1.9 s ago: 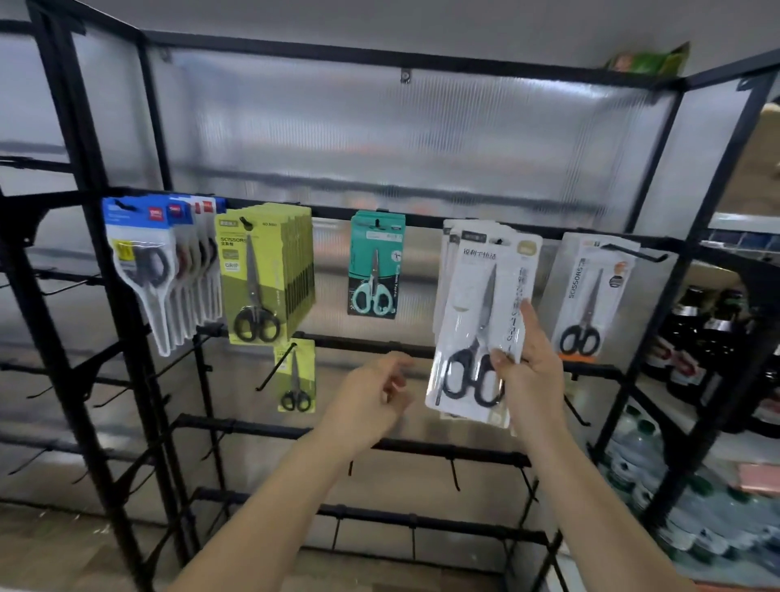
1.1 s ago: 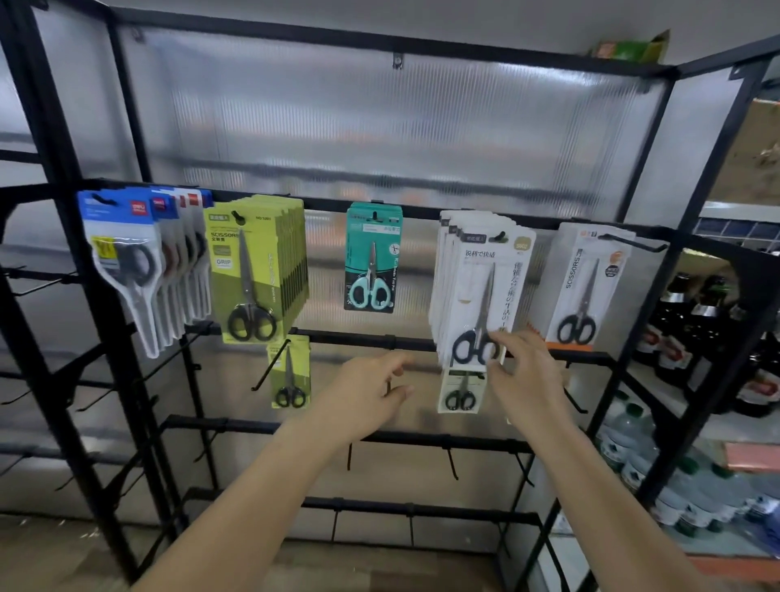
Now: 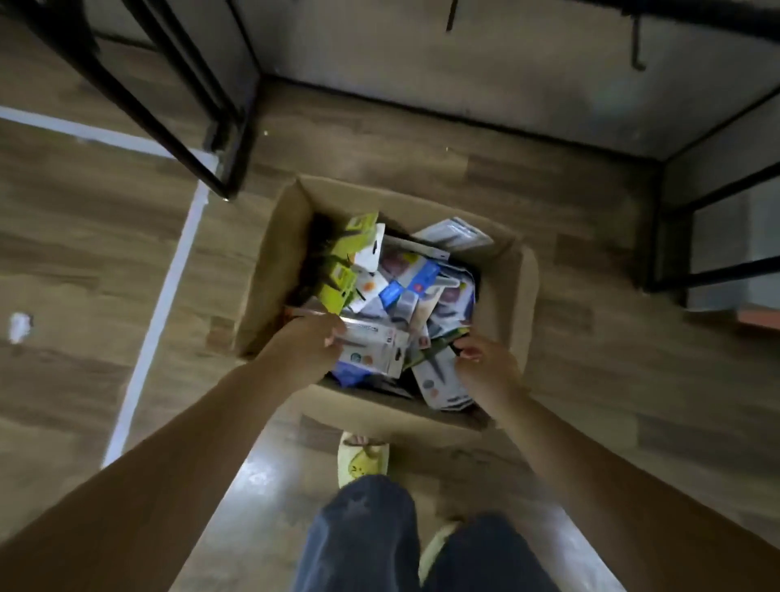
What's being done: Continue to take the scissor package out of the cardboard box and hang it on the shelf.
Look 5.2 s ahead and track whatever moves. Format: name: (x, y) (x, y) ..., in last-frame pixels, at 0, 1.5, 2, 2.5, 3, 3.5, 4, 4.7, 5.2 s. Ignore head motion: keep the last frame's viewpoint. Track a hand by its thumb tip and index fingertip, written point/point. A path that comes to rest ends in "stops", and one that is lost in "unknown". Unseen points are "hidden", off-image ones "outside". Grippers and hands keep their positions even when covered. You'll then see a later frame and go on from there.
blue-topped pouch of black scissors with yellow sticker: hidden hidden hidden hidden (414, 257) (427, 274) (459, 184) hidden hidden
blue-topped pouch of red scissors: hidden hidden hidden hidden (420, 256) (435, 268) (498, 182) hidden hidden
blue-and-white pouch of dark scissors: hidden hidden hidden hidden hidden (477, 339) (576, 360) hidden hidden
blue-and-white pouch of dark scissors: hidden hidden hidden hidden hidden (472, 335) (558, 356) hidden hidden
left hand: (338, 338)/(343, 323) (371, 291)/(376, 292) (374, 295)/(377, 297) (372, 295)/(379, 297) (371, 295)/(378, 299) (359, 302)/(365, 302) (385, 315)/(382, 329) unknown
right hand: (463, 360)/(449, 352) (426, 276)/(404, 244) (431, 277)/(424, 256) (427, 271)/(434, 260) (422, 273)/(428, 268) (448, 295)/(450, 291) (539, 252)/(548, 258) unknown

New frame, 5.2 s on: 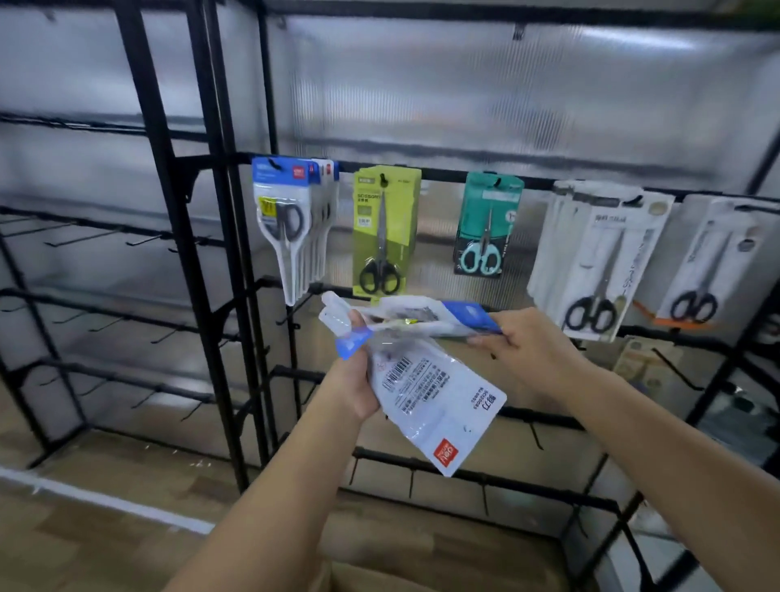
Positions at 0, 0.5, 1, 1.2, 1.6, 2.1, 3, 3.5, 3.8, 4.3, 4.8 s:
blue-topped pouch of black scissors with yellow sticker: (396, 323) (389, 360) (444, 304) (406, 281) (340, 210) (289, 213) (297, 222) (291, 218) stops
blue-topped pouch of red scissors: (429, 315) (417, 324) (341, 330) (314, 324) (271, 303) (233, 300) (205, 303) (241, 331) (302, 344) (298, 361) (291, 365)
blue-and-white pouch of dark scissors: (420, 391) (424, 397) (361, 362) (339, 358) (264, 341) (207, 331) (179, 338) (207, 357) (183, 375) (176, 377) (189, 380)
blue-and-white pouch of dark scissors: (412, 391) (415, 397) (355, 369) (333, 365) (257, 345) (199, 334) (172, 341) (201, 363) (176, 380) (170, 381) (183, 383)
left hand: (356, 309)/(406, 322) (384, 297)/(396, 324) (321, 319)/(333, 318) (294, 310)/(303, 307) (238, 277)/(242, 275) (193, 272)/(202, 269) (157, 277)/(163, 267) (169, 307)/(193, 321) (156, 325)/(168, 330) (173, 326)/(182, 335) (193, 332)/(200, 337)
right hand: (468, 336)/(466, 353) (483, 329)/(456, 309) (491, 331)/(483, 305) (433, 313)/(425, 298) (334, 248)/(330, 245) (273, 246)/(267, 245) (259, 282)/(283, 291) (256, 345)/(255, 339) (319, 339)/(316, 327) (299, 334)/(300, 336) (288, 324)/(289, 324)

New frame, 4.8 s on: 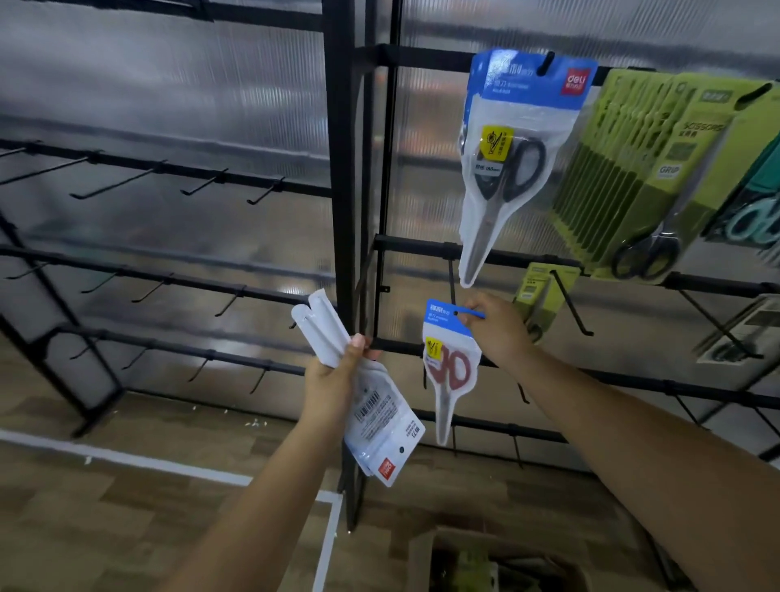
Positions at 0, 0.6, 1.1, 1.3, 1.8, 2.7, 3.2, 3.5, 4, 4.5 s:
blue-topped pouch of red scissors: (448, 360) (438, 313) (446, 289) (446, 289) (446, 289) (446, 289) (446, 289) (446, 289) hidden hidden
blue-and-white pouch of dark scissors: (372, 409) (388, 405) (434, 376) (431, 338) (463, 373) (454, 373) (457, 365) (444, 322) (448, 290) (448, 290)
blue-and-white pouch of dark scissors: (364, 415) (377, 413) (419, 376) (418, 335) (445, 372) (393, 395) (390, 387) (395, 372) (452, 372) (459, 374)
left hand: (359, 338)/(367, 345) (375, 339)/(377, 355) (459, 366)/(467, 370) (414, 359)/(404, 294) (423, 365)/(432, 343) (382, 375)/(379, 366) (380, 368)/(377, 359) (386, 353)/(382, 345) (442, 346)/(442, 343) (404, 341)/(405, 342)
right hand: (460, 312)/(462, 313) (464, 287)/(469, 291) (423, 327)/(401, 355) (433, 304)/(419, 293) (447, 329)/(448, 303) (473, 321)/(464, 331) (468, 318)/(465, 336) (458, 299)/(454, 308) (469, 327)/(459, 337) (472, 328)/(474, 348)

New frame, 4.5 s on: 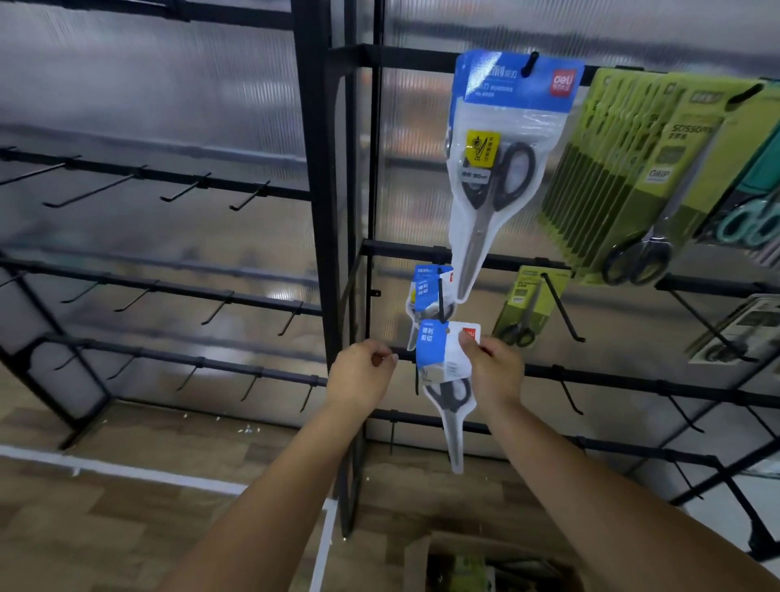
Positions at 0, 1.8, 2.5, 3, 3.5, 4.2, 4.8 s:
blue-and-white pouch of dark scissors: (448, 383) (443, 320) stops
lime-green scissors package: hidden hidden (464, 578) (464, 578) (460, 581) (512, 584) (699, 558)
white scissors package with orange back label: hidden hidden (494, 589) (494, 589) (480, 573) (539, 578) (777, 558)
left hand: (391, 350)/(393, 351) (449, 345)/(442, 341) outside outside outside outside outside
right hand: (462, 336)/(464, 357) (489, 335)/(482, 331) unknown

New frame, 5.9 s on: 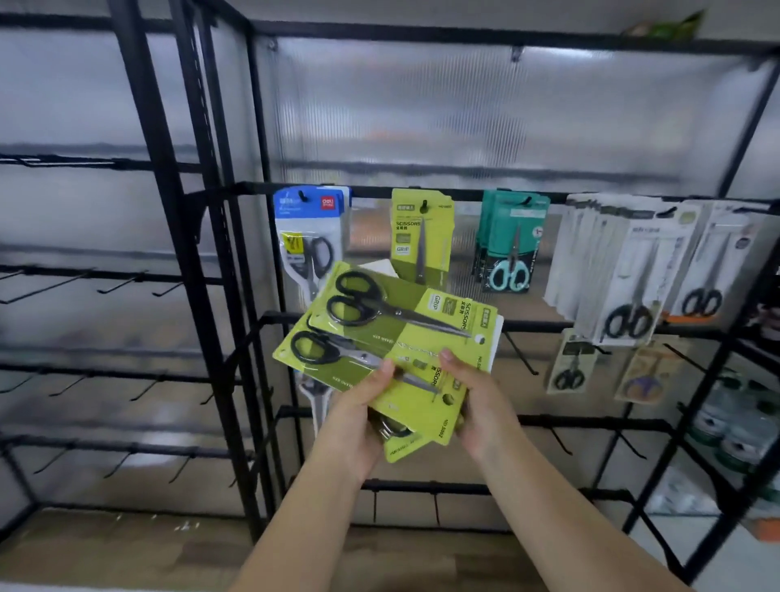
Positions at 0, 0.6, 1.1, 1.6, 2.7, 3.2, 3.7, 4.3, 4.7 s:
lime-green scissors package: (402, 312) (396, 339) (425, 370) (450, 404) (413, 386) (410, 345) stops
lime-green scissors package: (372, 372) (352, 383) (277, 446) (308, 442) (321, 432) (316, 428) (330, 408) (380, 402) (365, 407)
lime-green scissors package: (400, 437) (350, 398) (282, 403) (317, 398) (321, 394) (314, 389) (323, 460) (290, 435) (293, 441)
white scissors package with orange back label: (490, 342) (348, 364) (280, 428) (308, 430) (321, 423) (316, 418) (253, 432) (234, 427) (235, 438)
white scissors package with orange dot: (378, 273) (339, 288) (257, 368) (286, 368) (300, 368) (293, 362) (281, 354) (268, 354) (269, 366)
left hand: (404, 362)/(415, 352) (368, 378)/(367, 368) (293, 451)/(287, 447) (328, 453)/(316, 446) (331, 443)/(322, 436) (328, 438)/(316, 434) (308, 430)/(311, 426) (286, 432)/(291, 433) (297, 445)/(298, 439)
right hand: (432, 357)/(424, 352) (450, 355)/(450, 349) (463, 370)/(467, 365) (465, 393)/(465, 389) (417, 354)/(417, 365) (370, 417)/(375, 414) (368, 443)/(371, 421) (423, 398)/(415, 368) (392, 389)/(395, 390)

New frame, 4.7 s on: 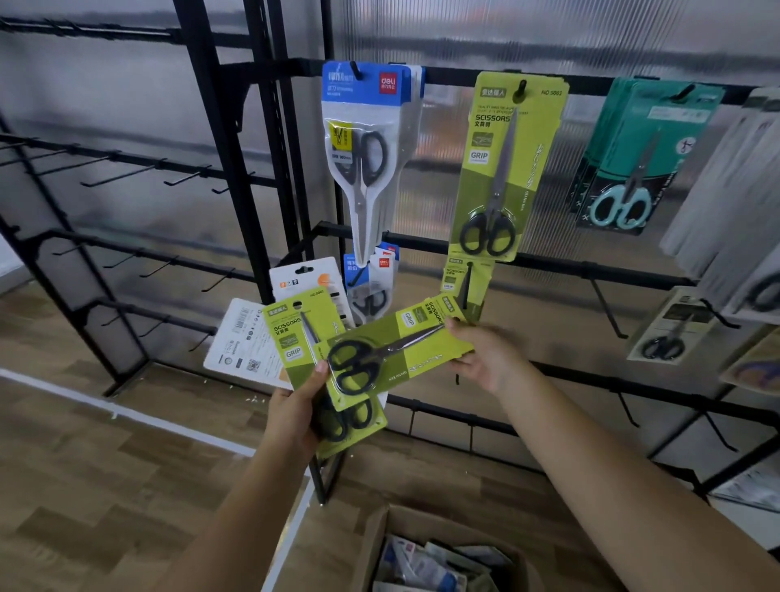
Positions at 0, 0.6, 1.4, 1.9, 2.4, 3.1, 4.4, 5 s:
lime-green scissors package: (400, 345) (453, 355) (468, 288) (468, 288) (468, 288) hidden hidden hidden
lime-green scissors package: (319, 366) (315, 379) (340, 363) (374, 367) (469, 369) (463, 296) hidden hidden
white scissors package with orange back label: (268, 349) (273, 361) (300, 348) (314, 349) (327, 363) (341, 362) (384, 336) (431, 334)
white scissors package with orange dot: (308, 281) (303, 298) (321, 284) (345, 283) (343, 303) (354, 310) (319, 318) (347, 293)
left hand: (329, 366)/(332, 359) (319, 382)/(314, 378) (344, 366)/(341, 364) (340, 354)/(348, 359) (336, 359)/(340, 363) (351, 366)/(349, 366) (272, 337)/(328, 342) (360, 345)/(370, 332)
right hand: (439, 327)/(442, 328) (476, 322)/(476, 289) (434, 354)/(429, 346) (385, 392)/(410, 381) (474, 397)/(483, 369) (398, 377)/(407, 364) (449, 329)/(463, 332) (443, 349)/(460, 289)

